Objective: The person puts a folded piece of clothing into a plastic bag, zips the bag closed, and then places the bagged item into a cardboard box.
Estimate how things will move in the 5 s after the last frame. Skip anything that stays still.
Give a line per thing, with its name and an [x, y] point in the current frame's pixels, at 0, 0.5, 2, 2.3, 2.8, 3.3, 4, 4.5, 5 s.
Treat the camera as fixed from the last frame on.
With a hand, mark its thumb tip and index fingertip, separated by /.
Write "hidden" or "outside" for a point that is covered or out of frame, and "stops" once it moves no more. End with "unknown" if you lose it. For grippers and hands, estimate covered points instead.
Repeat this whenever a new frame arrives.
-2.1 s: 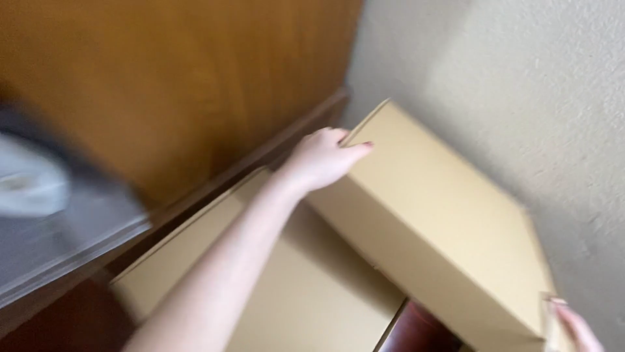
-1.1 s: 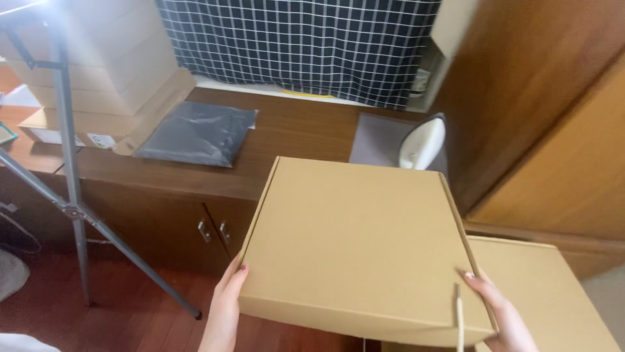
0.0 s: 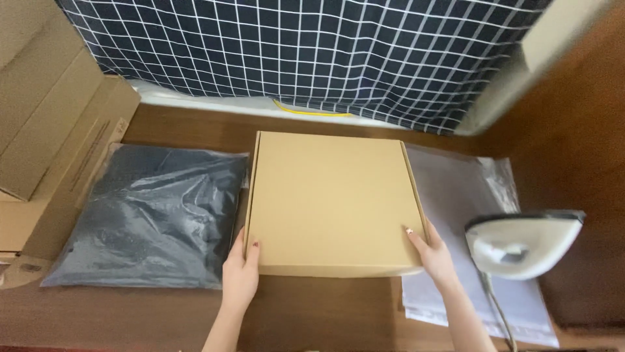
brown cardboard mailer box: [334, 202] [336, 210] [336, 206] [334, 206] [336, 214] [336, 210] [329, 181] [335, 141] [334, 153]
left hand: [255, 244]/[245, 228] [253, 236]/[249, 230] [259, 232]/[259, 244] [257, 233]/[259, 243] [256, 236]/[256, 270] [256, 247]/[218, 268] [228, 106]/[222, 96] outside [273, 51]/[252, 45]
right hand: [410, 231]/[413, 217] [421, 240]/[418, 240] [423, 236]/[413, 244] [423, 237]/[413, 244] [435, 251]/[425, 262] [453, 279]/[463, 277] [485, 120]/[485, 134] [543, 32]/[538, 65] [436, 57]/[454, 52]

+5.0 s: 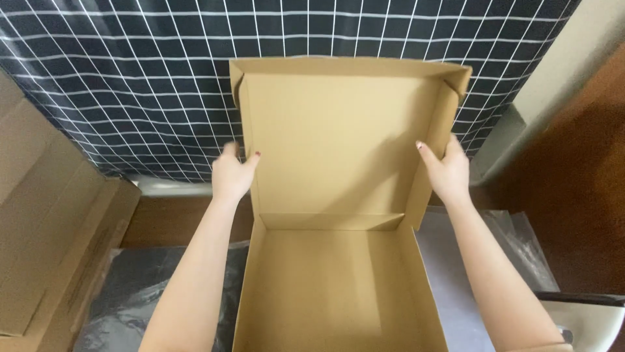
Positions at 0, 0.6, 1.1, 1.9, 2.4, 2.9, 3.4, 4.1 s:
brown cardboard mailer box: [334, 225] [329, 222] [293, 238] stops
dark folded garment in clear plastic bag: [137, 303] [137, 303] [137, 303] [133, 343] [133, 325] [32, 324] [308, 319] [310, 326]
left hand: [259, 154]/[238, 149] [259, 175]/[244, 170] outside outside outside outside/[34, 351] [273, 274]/[261, 276] [283, 271]/[275, 277]
right hand: [419, 145]/[437, 136] [421, 168]/[434, 172] [343, 171]/[345, 153] [153, 271]/[175, 266] [174, 242]/[180, 238] [212, 223]/[215, 212] [395, 281]/[403, 290] [408, 301]/[405, 311]

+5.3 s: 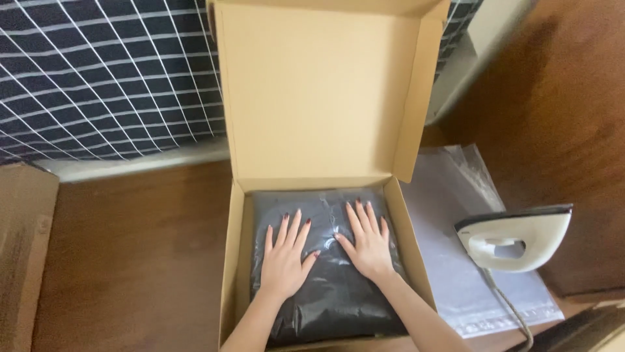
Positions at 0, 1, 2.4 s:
brown cardboard mailer box: [317, 181] [317, 181] [287, 173]
dark folded garment in clear plastic bag: [327, 266] [304, 250] [304, 250]
left hand: [318, 249]/[309, 218] [238, 256]/[222, 247] [180, 186]/[178, 194]
right hand: [338, 233]/[348, 203] [405, 247]/[418, 227] [367, 143]/[377, 151]

